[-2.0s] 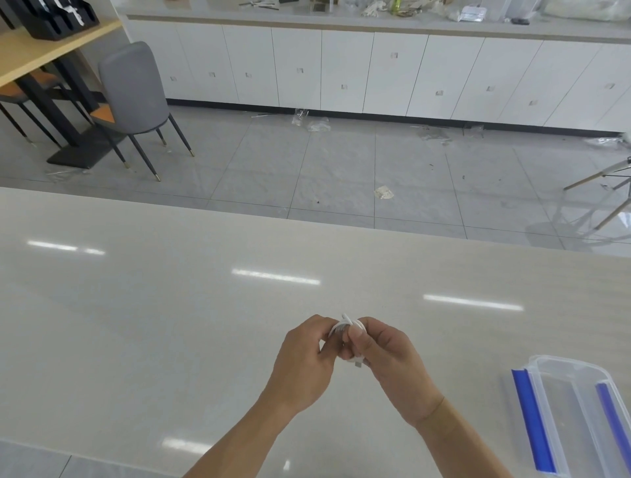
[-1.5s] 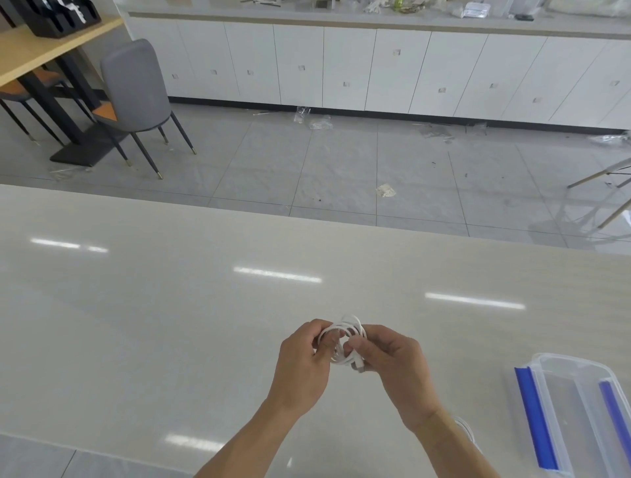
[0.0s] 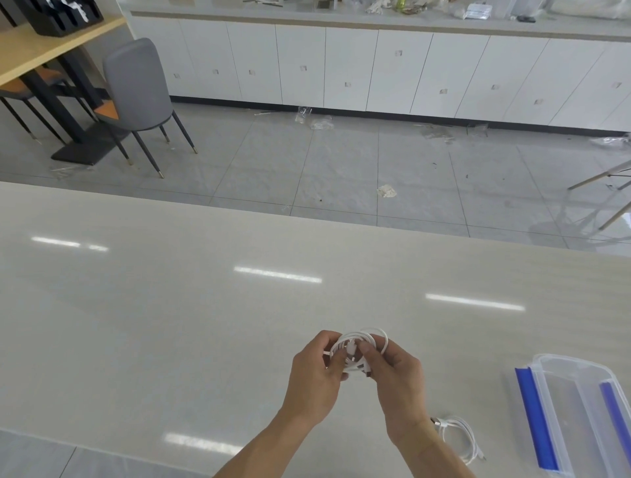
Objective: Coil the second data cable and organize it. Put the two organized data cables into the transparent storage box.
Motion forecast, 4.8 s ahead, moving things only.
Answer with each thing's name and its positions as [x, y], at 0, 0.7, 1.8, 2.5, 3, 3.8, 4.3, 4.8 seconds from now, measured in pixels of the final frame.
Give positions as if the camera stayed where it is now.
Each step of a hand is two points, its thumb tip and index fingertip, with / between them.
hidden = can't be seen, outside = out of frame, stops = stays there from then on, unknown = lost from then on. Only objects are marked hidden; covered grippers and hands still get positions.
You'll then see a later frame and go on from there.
white coiled data cable: [356, 352] [357, 355] [362, 379] [411, 403] [538, 417] [564, 414] [553, 407] [551, 401]
left hand: [345, 346]/[350, 346] [342, 347]/[339, 327] [353, 360]/[357, 362] [409, 386]/[411, 391] [545, 399]/[541, 397] [591, 400]/[585, 394] [561, 381]/[561, 380] [561, 379]/[560, 372]
right hand: [361, 346]/[351, 346] [362, 343]/[355, 357] [364, 368]/[354, 374] [424, 398]/[416, 394] [569, 412]/[565, 413] [601, 424]/[595, 419] [589, 414]/[581, 412] [583, 406]/[574, 397]

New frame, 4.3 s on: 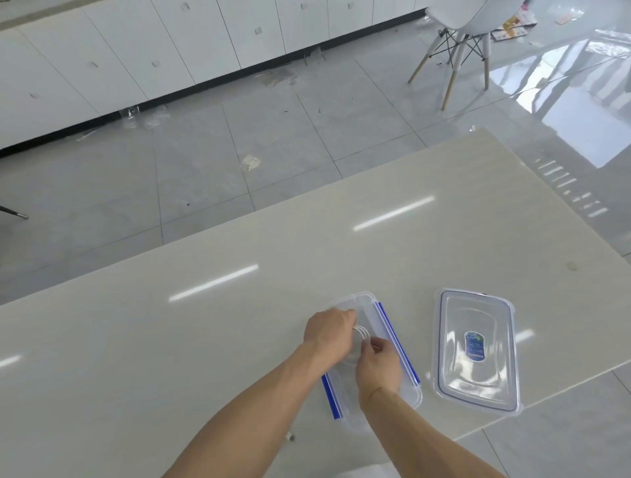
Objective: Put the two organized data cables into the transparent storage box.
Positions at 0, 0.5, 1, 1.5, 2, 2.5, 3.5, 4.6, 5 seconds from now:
white coiled data cable: [357, 343] [357, 337] [356, 335] [346, 334] [346, 328] stops
white coiled data cable: [290, 437] [290, 437] [290, 437] [290, 437] [265, 436] [269, 431] [269, 424] [309, 368] [354, 357]
left hand: [340, 326]/[346, 322] [344, 321]/[345, 313] [345, 328]/[351, 310] [272, 353]/[285, 341] [236, 442]/[240, 428] [249, 434]/[244, 414] [250, 423]/[245, 421] [289, 370]/[286, 370] [335, 352]/[331, 351]
right hand: [370, 342]/[367, 341] [365, 336]/[367, 326] [357, 348]/[367, 320] [353, 360]/[348, 326] [287, 427]/[280, 406] [271, 428]/[283, 409] [273, 420]/[277, 412] [318, 361]/[321, 359] [365, 347]/[364, 344]

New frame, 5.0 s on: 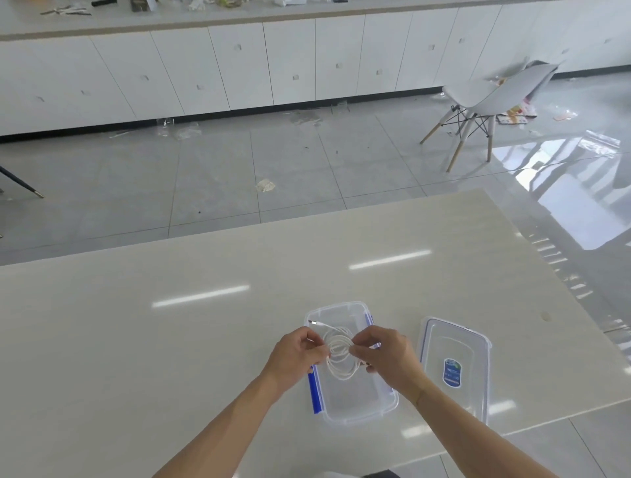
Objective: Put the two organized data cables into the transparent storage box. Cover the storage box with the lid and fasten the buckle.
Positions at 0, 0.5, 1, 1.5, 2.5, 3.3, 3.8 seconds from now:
white coiled data cable: [342, 360] [351, 369] [347, 386] [344, 390] [340, 390] [345, 388] [349, 387]
left hand: [327, 350]/[323, 348] [344, 353]/[345, 351] [332, 364]/[333, 367] [332, 367]/[335, 366] [334, 364]/[337, 352] [416, 394]/[411, 374] [441, 382]/[412, 358]
right hand: [354, 350]/[354, 347] [368, 365]/[360, 359] [373, 378]/[364, 375] [370, 378]/[362, 372] [343, 377]/[338, 363] [470, 416]/[470, 396] [493, 411]/[504, 391]

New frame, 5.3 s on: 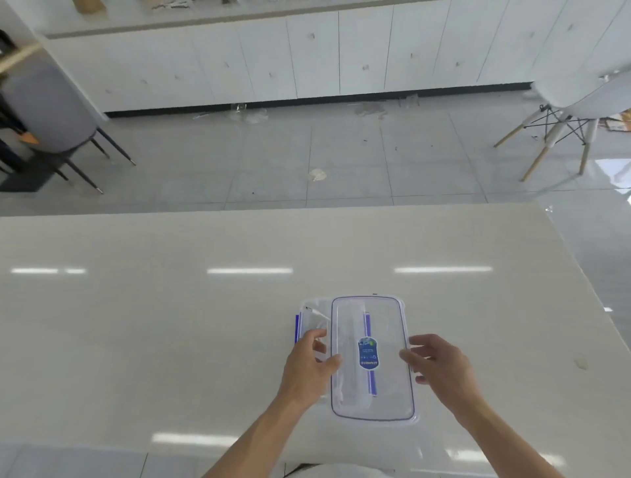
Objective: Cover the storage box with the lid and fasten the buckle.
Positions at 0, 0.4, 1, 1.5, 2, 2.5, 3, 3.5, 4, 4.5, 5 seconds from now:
clear plastic lid with blue label: [369, 354] [334, 348] stops
left hand: [339, 353]/[327, 331] [308, 348]/[297, 329] [306, 349]/[296, 330] [308, 348]/[296, 333] [307, 351]/[288, 344] [308, 349]/[303, 352] [309, 349]/[303, 356] [306, 346]/[299, 358] [304, 346]/[297, 353] [308, 349]/[301, 318] [361, 385]/[363, 322]
right hand: [404, 355]/[409, 345] [362, 345]/[372, 328] [358, 345]/[368, 330] [358, 349]/[368, 336] [347, 357]/[336, 326] [323, 370]/[326, 329] [323, 369]/[326, 330] [324, 369]/[325, 329] [323, 369]/[325, 330] [350, 381]/[349, 363] [361, 388]/[358, 367]

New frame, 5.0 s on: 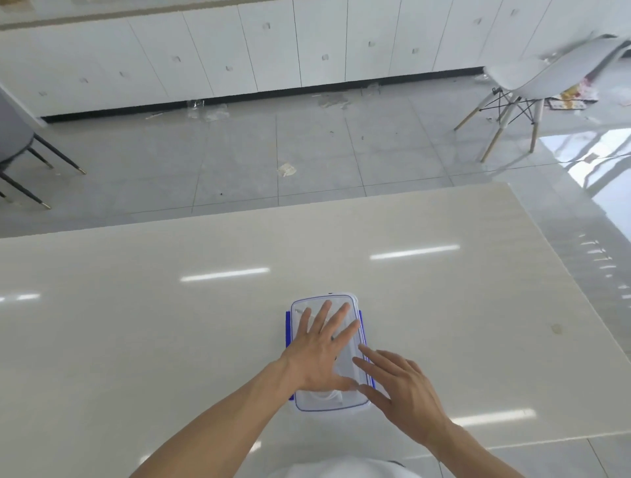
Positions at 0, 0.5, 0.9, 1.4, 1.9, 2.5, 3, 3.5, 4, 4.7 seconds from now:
left hand: [361, 382]/[356, 317] [366, 381]/[356, 317] [363, 382]/[356, 318] [363, 382]/[357, 318] [363, 383]/[352, 314] [364, 383]/[352, 314] [365, 382]/[351, 313] [359, 372]/[352, 313] [340, 328]/[348, 291] [280, 335]/[271, 309]
right hand: [362, 386]/[356, 364] [363, 385]/[366, 347] [361, 358]/[370, 341] [358, 351]/[366, 339] [359, 349]/[366, 333] [357, 347]/[361, 347] [358, 348]/[362, 349] [357, 357]/[365, 345] [356, 409]/[371, 358] [356, 355]/[365, 316]

